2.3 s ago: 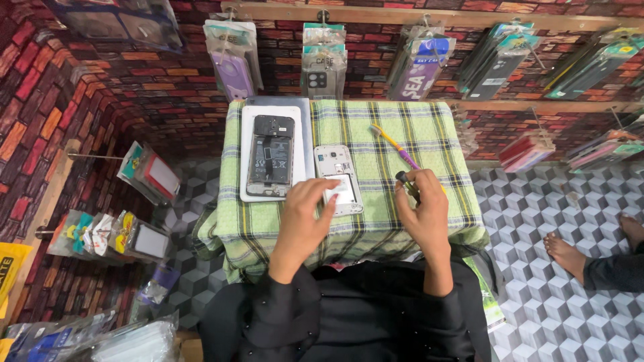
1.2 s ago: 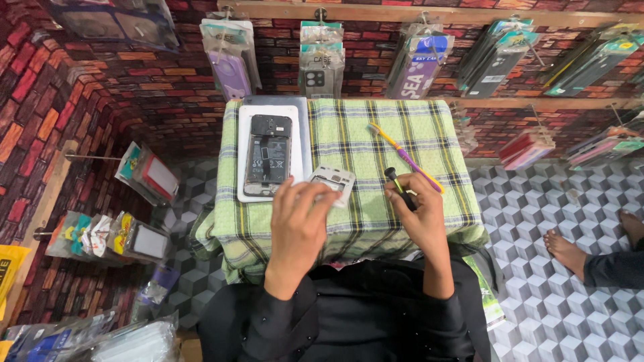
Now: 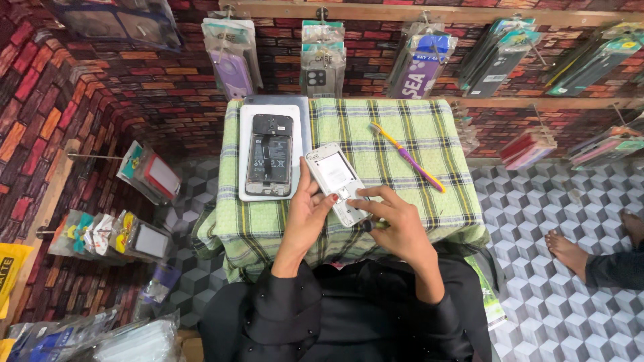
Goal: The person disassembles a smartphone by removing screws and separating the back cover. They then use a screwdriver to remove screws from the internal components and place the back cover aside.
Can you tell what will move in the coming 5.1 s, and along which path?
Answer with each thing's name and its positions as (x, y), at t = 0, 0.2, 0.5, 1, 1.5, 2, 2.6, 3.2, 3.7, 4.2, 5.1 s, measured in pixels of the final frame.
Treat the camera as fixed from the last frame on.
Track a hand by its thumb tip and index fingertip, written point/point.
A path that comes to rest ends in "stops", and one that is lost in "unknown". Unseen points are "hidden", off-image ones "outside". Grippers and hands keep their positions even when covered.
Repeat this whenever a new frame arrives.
black and green screwdriver: (368, 215) (362, 220) (370, 212) (399, 190) (392, 189) (390, 190) (389, 189) (392, 190) (384, 196) stops
left hand: (335, 196)/(303, 159) (334, 192)/(315, 160) (331, 195)/(319, 165) (329, 192)/(320, 171) (336, 194)/(327, 178) stops
right hand: (373, 226)/(351, 202) (355, 226)/(349, 203) (362, 225)/(357, 199) (388, 198)/(421, 166) (378, 195)/(412, 168) (376, 197)/(405, 172) (376, 196)/(406, 170) (379, 195)/(412, 166) (377, 202)/(398, 177) (389, 200)/(410, 176) (391, 201)/(413, 179)

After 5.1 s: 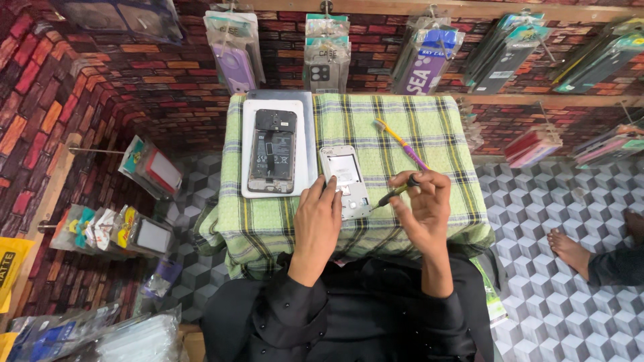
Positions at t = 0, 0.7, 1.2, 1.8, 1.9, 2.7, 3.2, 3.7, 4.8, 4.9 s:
left hand: (339, 194)/(332, 178) (338, 194)/(331, 180) (338, 195)/(331, 181) (350, 198)/(350, 187) (351, 200)/(353, 188) (353, 202)/(355, 190) (340, 196)/(342, 187) (356, 212)/(370, 201) stops

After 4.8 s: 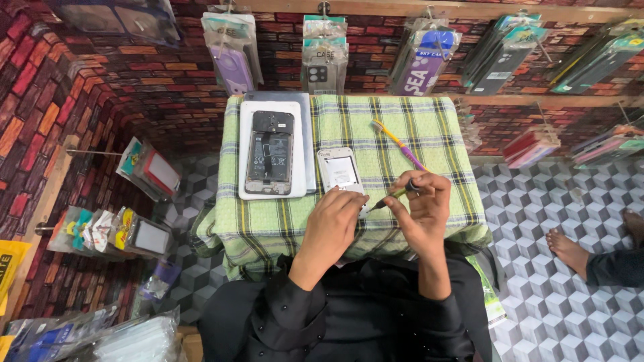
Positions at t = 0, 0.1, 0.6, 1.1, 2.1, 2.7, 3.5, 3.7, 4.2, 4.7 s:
black and green screwdriver: (390, 198) (389, 197) (390, 195) (387, 194) (372, 203) (359, 204) (365, 187) (361, 177) (364, 174) (368, 175)
left hand: (355, 210)/(366, 198) (355, 211)/(365, 198) (356, 211)/(366, 195) (348, 207)/(359, 194) (337, 226)/(337, 197) (340, 224)/(338, 190) (341, 224)/(337, 186) (340, 224)/(336, 185) (343, 227)/(336, 173) (346, 228)/(331, 161)
right hand: (389, 200)/(416, 180) (393, 200)/(414, 180) (388, 201)/(413, 175) (391, 200)/(409, 179) (375, 210)/(397, 189) (363, 211)/(381, 192) (364, 193)/(388, 168) (350, 185)/(376, 157) (355, 179)/(381, 146) (362, 180)/(390, 151)

